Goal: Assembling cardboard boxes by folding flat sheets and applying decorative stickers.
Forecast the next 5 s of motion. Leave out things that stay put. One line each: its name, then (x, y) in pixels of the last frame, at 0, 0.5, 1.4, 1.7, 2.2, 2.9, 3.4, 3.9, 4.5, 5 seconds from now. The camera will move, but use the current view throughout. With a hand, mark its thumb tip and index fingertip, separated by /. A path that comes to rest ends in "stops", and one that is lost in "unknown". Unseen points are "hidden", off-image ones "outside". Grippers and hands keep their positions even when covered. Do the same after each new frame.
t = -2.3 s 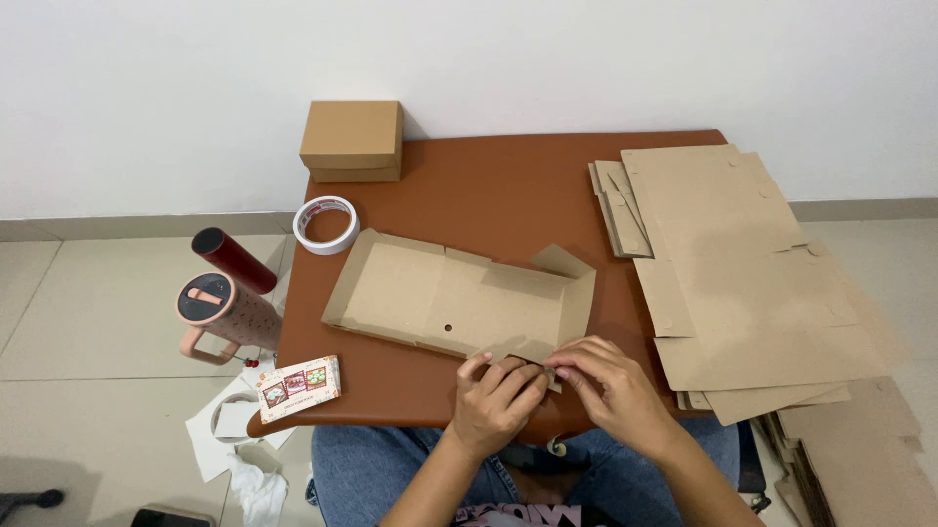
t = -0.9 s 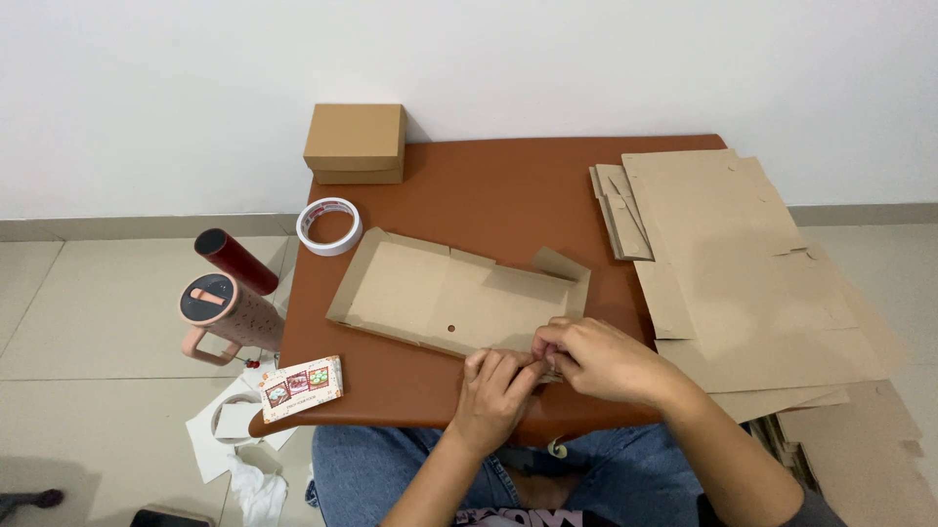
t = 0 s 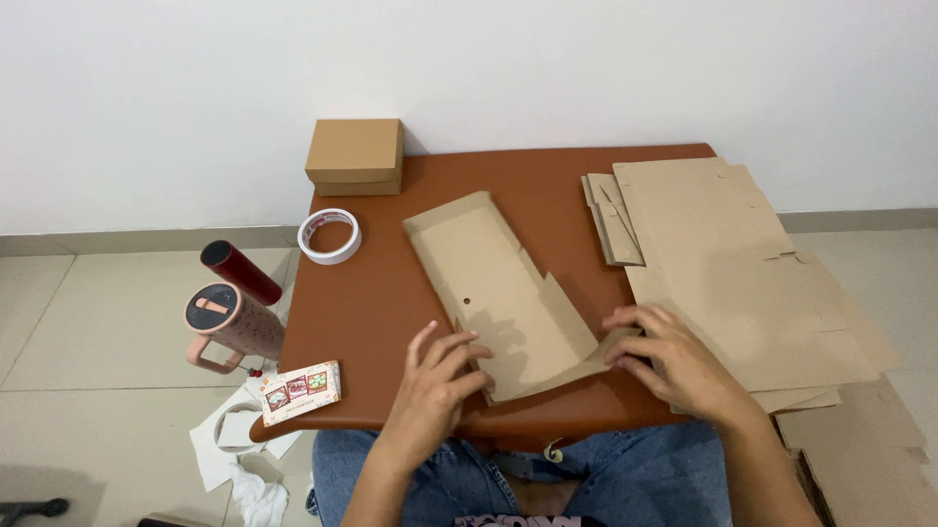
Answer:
brown cardboard box blank with a round hole: (500, 300) (506, 293) (501, 286) stops
left hand: (474, 389)/(488, 390) (513, 411)/(518, 400) (476, 363)/(473, 360) (505, 372)/(489, 368) (487, 366)/(488, 353) (480, 356)/(481, 356) (479, 348)/(473, 351) stops
right hand: (618, 368)/(615, 372) (566, 381)/(520, 359) (551, 387)/(540, 383) (553, 375)/(541, 371) (529, 364)/(519, 360) (503, 361)/(500, 363) (498, 365)/(496, 364) (492, 361)/(494, 365) stops

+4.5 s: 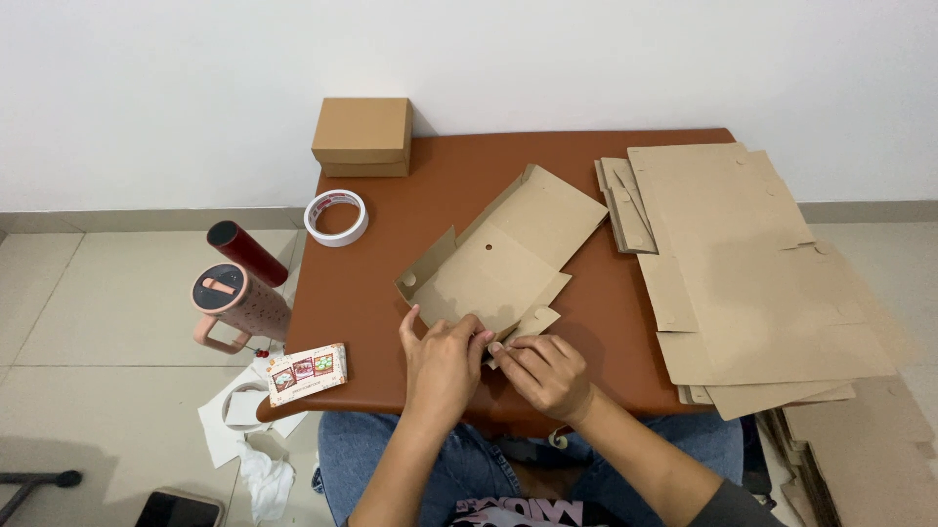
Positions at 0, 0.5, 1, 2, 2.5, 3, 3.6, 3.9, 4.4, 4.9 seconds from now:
left hand: (487, 334)/(480, 342) (487, 336)/(480, 343) (486, 335)/(478, 343) (480, 349)/(484, 349) (479, 347)/(480, 353) (472, 338)/(473, 351) (499, 368)/(482, 337) (479, 372)/(480, 371) (508, 351)/(521, 329) (512, 345)/(517, 325)
right hand: (495, 354)/(496, 353) (496, 352)/(498, 353) (495, 357)/(495, 354) (497, 355)/(494, 355) (506, 339)/(513, 346) (504, 357)/(506, 361) (510, 358)/(501, 339) (542, 334)/(533, 331) (562, 311)/(556, 305) (537, 319)/(545, 310)

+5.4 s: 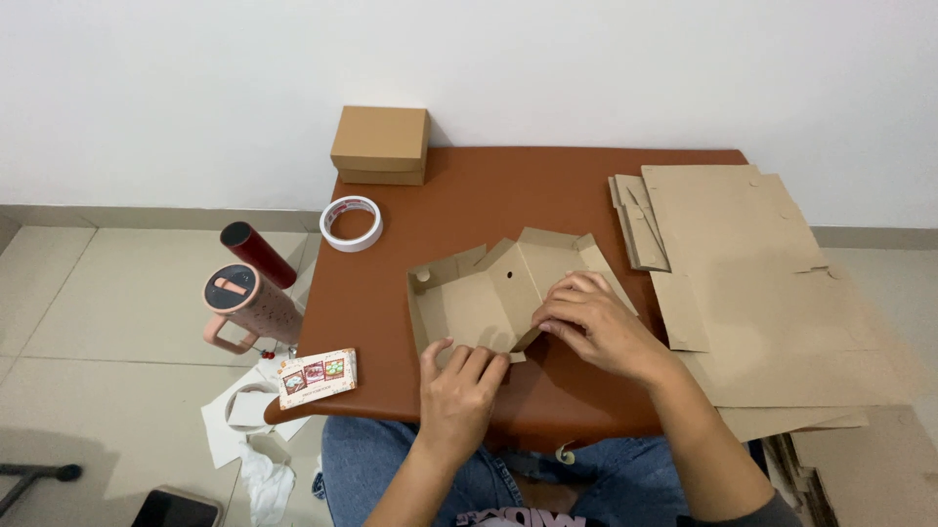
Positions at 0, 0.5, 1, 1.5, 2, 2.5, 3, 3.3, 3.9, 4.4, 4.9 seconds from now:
brown cardboard box blank with a round hole: (520, 297) (523, 303) (524, 305) (524, 304) (519, 303) (516, 302) (511, 307) (511, 308) (525, 314) (537, 316) (536, 315)
left hand: (496, 370)/(502, 358) (508, 365)/(512, 368) (504, 361)/(505, 371) (507, 358)/(514, 363) (503, 357)/(510, 356) (501, 357)/(507, 358) (500, 354)/(503, 367) (505, 358)/(507, 369) (511, 363)/(516, 369) (525, 386)/(514, 375) (517, 384)/(515, 368)
right hand: (544, 333)/(541, 329) (525, 348)/(515, 350) (526, 350)/(518, 349) (525, 352)/(517, 351) (523, 352)/(515, 348) (519, 349)/(511, 348) (521, 353)/(510, 353) (524, 348)/(513, 352) (542, 366)/(519, 358) (532, 367)/(517, 356) (530, 366)/(523, 358)

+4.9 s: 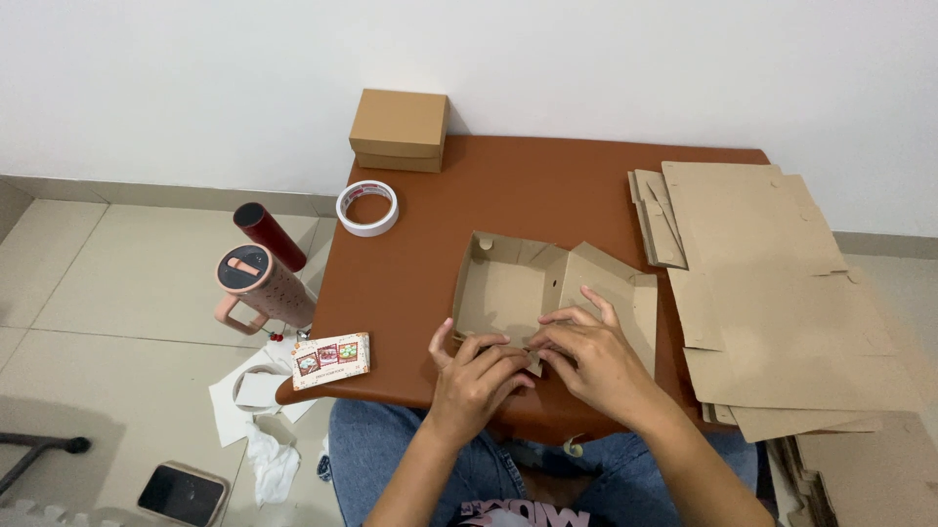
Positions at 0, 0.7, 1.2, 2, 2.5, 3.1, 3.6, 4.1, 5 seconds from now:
left hand: (530, 378)/(529, 361) (522, 357)/(520, 365) (522, 357)/(522, 372) (521, 359)/(521, 364) (517, 370)/(522, 365) (518, 356)/(515, 342) (512, 348)/(504, 322) (512, 343)/(508, 331) (519, 346)/(519, 356)
right hand: (545, 360)/(537, 352) (542, 358)/(535, 353) (549, 353)/(536, 358) (536, 352)/(536, 349) (551, 371)/(537, 362) (542, 353)/(533, 342) (535, 351)/(526, 335) (528, 348)/(525, 334) (532, 341)/(527, 333)

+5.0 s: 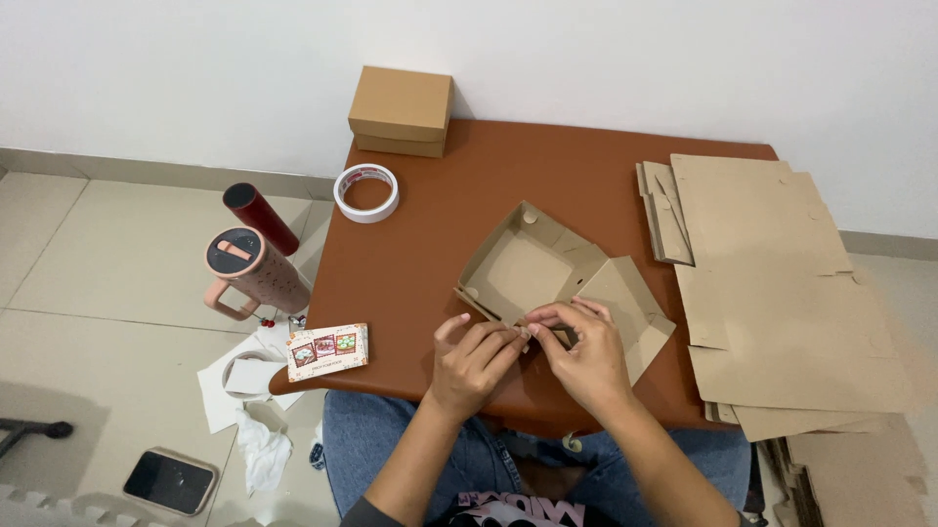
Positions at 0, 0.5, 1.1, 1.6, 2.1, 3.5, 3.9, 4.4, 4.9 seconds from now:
left hand: (522, 334)/(521, 345) (522, 337)/(517, 356) (524, 339)/(518, 362) (529, 351)/(522, 364) (526, 342)/(524, 357) (528, 346)/(520, 355) (533, 357)/(526, 362) (524, 348)/(524, 357) (504, 348)/(496, 329)
right hand: (534, 330)/(529, 321) (534, 331)/(529, 329) (549, 335)/(537, 340) (542, 339)/(535, 341) (544, 347)/(532, 338) (547, 334)/(532, 340) (541, 348)/(528, 346) (543, 353)/(534, 348) (539, 359)/(538, 351)

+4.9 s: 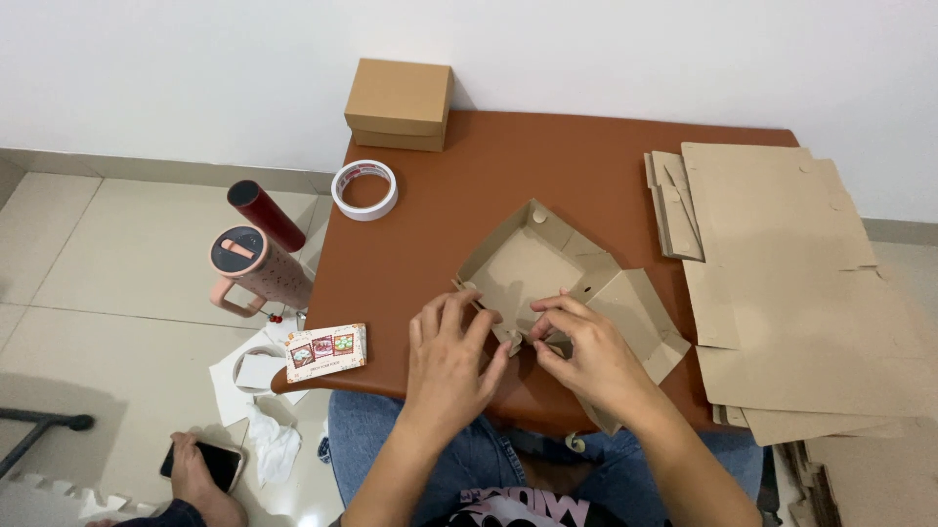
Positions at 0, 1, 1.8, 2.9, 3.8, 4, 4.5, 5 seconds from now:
brown cardboard box blank with a round hole: (572, 306) (569, 295) (569, 299) (574, 302) (570, 324) (566, 327) (560, 323) (558, 326)
left hand: (504, 344)/(496, 324) (511, 329)/(502, 331) (515, 326)/(509, 328) (519, 325)/(519, 317) (512, 327)/(492, 319) (505, 323)/(488, 310) (495, 304)/(487, 301) (492, 303)/(486, 311)
right hand: (540, 354)/(539, 346) (534, 330)/(528, 326) (541, 323)/(532, 323) (526, 321)/(538, 324) (518, 314)/(517, 316) (512, 312)/(517, 314) (515, 306)/(519, 311) (514, 309)/(512, 312)

